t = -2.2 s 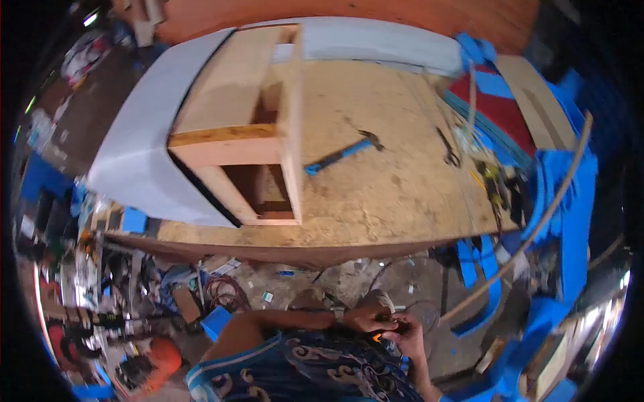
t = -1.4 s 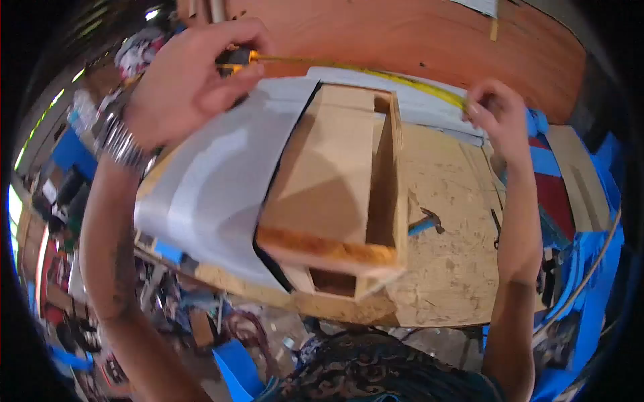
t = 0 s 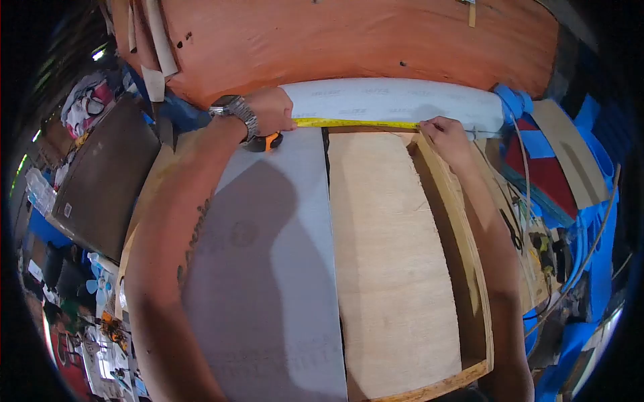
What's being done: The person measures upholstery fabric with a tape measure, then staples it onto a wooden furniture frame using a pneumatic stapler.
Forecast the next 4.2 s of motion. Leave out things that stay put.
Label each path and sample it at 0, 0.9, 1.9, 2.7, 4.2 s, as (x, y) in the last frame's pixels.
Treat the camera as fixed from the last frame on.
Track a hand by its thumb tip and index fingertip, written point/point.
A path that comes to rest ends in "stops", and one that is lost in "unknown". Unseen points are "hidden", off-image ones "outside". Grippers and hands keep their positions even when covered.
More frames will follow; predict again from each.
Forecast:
black and orange tape measure: (265, 143) (562, 233) (469, 285) hidden (500, 286)
gray upholstery fabric cover: (264, 266) (264, 266) (253, 341) (253, 278) (250, 274)
left hand: (292, 128)/(274, 125) (594, 301)/(598, 230) (193, 386)/(172, 352) (234, 129)/(229, 117) (315, 171)/(320, 138)
right hand: (424, 123)/(426, 129) (592, 256)/(588, 243) (475, 290)/(479, 278) (427, 119)/(425, 109) (449, 116)/(446, 107)

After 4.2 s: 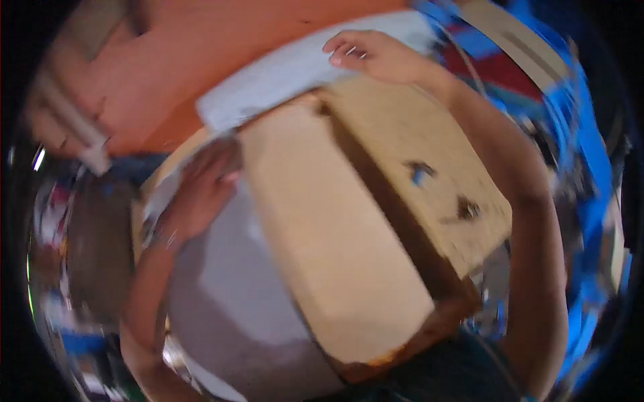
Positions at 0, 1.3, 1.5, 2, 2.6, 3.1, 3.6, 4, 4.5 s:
black and orange tape measure: (467, 209) (421, 159) (406, 147) (422, 147) (273, 48) (217, 141) (188, 170) (187, 176) (187, 169)
gray upholstery fabric cover: (236, 286) (248, 271) (242, 273) (233, 276) stops
left hand: (233, 181)/(226, 148) (228, 130)/(225, 133) (225, 126)/(222, 130) (293, 267)/(254, 204) (318, 14)/(303, 24) (254, 118)/(250, 111) (211, 138)/(198, 148) (209, 149)/(193, 153) (205, 146)/(195, 149)
right hand: (335, 63)/(332, 55) (428, 157)/(415, 139) (412, 153)/(400, 138) (429, 142)/(416, 124) (277, 98)/(268, 30) (269, 85)/(271, 86) (329, 75)/(336, 81) (320, 81)/(329, 85) (403, 99)/(398, 95)

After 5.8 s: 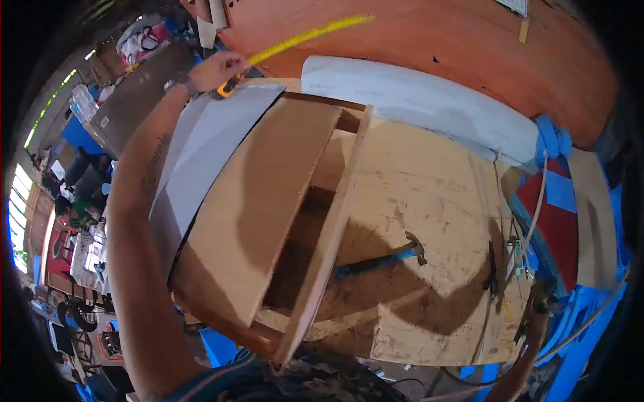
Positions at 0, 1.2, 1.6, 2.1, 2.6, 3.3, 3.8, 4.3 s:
black and orange tape measure: (225, 87) (212, 125) (243, 85) (204, 119) (207, 125) (210, 126) (210, 125) (157, 182)
green pneumatic stapler: (539, 299) (295, 50) (350, 25) (350, 38) (299, 54) (297, 58) (301, 56) (468, 379)
left hand: (249, 68)/(242, 76) (238, 111)/(243, 110) (269, 64)/(274, 76) (236, 112)/(223, 107) (238, 116)/(230, 110) (240, 115)/(229, 112) (238, 117)/(231, 112) (189, 180)/(177, 173)
right hand: (521, 305)/(529, 299) (299, 63)/(313, 62) (339, 32)/(351, 35) (350, 43)/(358, 46) (305, 64)/(317, 65) (298, 67)/(311, 67) (300, 66)/(316, 65) (466, 380)/(475, 381)

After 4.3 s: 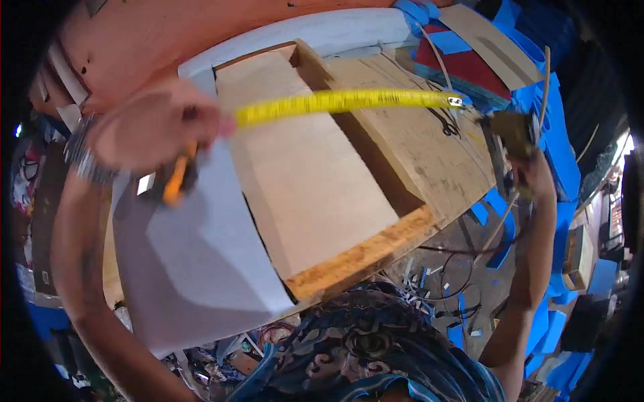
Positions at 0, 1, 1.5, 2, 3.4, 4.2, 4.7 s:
black and orange tape measure: (169, 181) (204, 353) (158, 318) (162, 302) (164, 280) (168, 286) (141, 343)
green pneumatic stapler: (513, 143) (501, 204) (424, 248) (331, 251) outside (236, 76) (435, 66)
left hand: (222, 132)/(192, 150) (236, 311)/(203, 310) (190, 280)/(199, 284) (200, 271)/(209, 266) (190, 224)/(197, 207) (193, 220)/(203, 213) (117, 289)/(124, 277)
right hand: (510, 158)/(514, 157) (495, 225)/(499, 212) (447, 313)/(452, 254) (373, 314)/(392, 250) (384, 24)/(401, 30) (261, 97)/(284, 88) (446, 83)/(438, 50)

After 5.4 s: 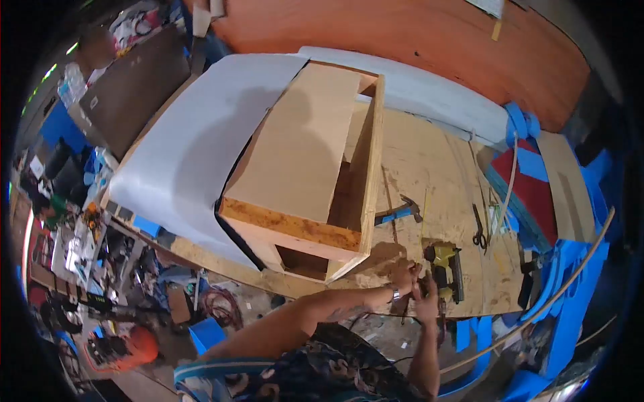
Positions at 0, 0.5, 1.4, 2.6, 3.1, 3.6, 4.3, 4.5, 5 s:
black and orange tape measure: (416, 284) hidden hidden hidden hidden hidden (406, 280) (408, 276) (396, 271)
wooden furniture frame: (307, 171) (307, 171) (328, 85) (257, 130) (295, 148) stops
gray upholstery fabric cover: (196, 146) (196, 146) (247, 78) (209, 137) (200, 140) (206, 141) (227, 123) stops
left hand: (418, 265)/(418, 270) (205, 289)/(204, 283) (193, 133)/(203, 131) (98, 158)/(125, 142) (125, 152)/(138, 141) (126, 152)/(134, 144) (195, 243)/(213, 184) (251, 291)/(268, 252) (397, 247)/(401, 244)
right hand: (425, 280)/(428, 271) (395, 277)/(417, 257) (384, 148)/(379, 147) (179, 179)/(198, 166) (188, 168)/(207, 171) (196, 173)/(210, 170) (417, 266)/(430, 263) (401, 277)/(418, 266) (360, 286)/(432, 227)

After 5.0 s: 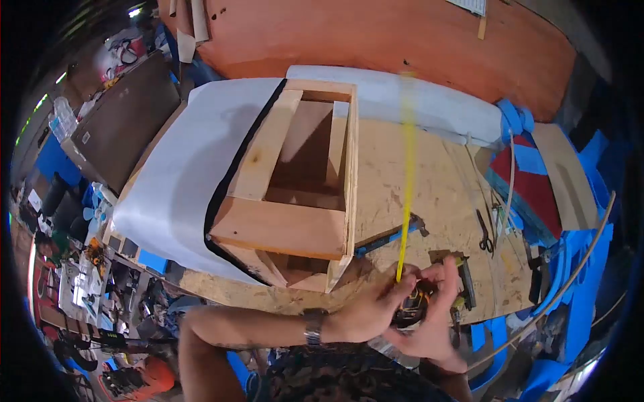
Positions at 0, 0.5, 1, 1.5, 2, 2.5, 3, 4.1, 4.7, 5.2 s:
black and orange tape measure: (413, 305) (199, 83) (237, 78) (240, 82) (248, 65) (236, 105) (235, 105) (147, 158) (139, 220) (144, 233)
green pneumatic stapler: (458, 281) (453, 275) (455, 272) (456, 275) (514, 104) (308, 32) (304, 46) (437, 68) (473, 148) (468, 166)
left hand: (412, 282)/(415, 276) (224, 56)/(223, 68) (262, 70)/(252, 77) (264, 73)/(253, 75) (266, 44)/(265, 55) (263, 91)/(255, 95) (262, 91)/(259, 97) (179, 154)/(172, 163) (177, 207)/(168, 215) (172, 210)/(161, 213)
right hand: (379, 322)/(445, 261) (454, 270)/(471, 258) (443, 289)/(463, 274) (440, 277)/(458, 271) (514, 109)/(519, 107) (309, 39)/(319, 40) (301, 54)/(311, 54) (441, 62)/(446, 62) (485, 153)/(492, 146) (472, 193)/(480, 166)

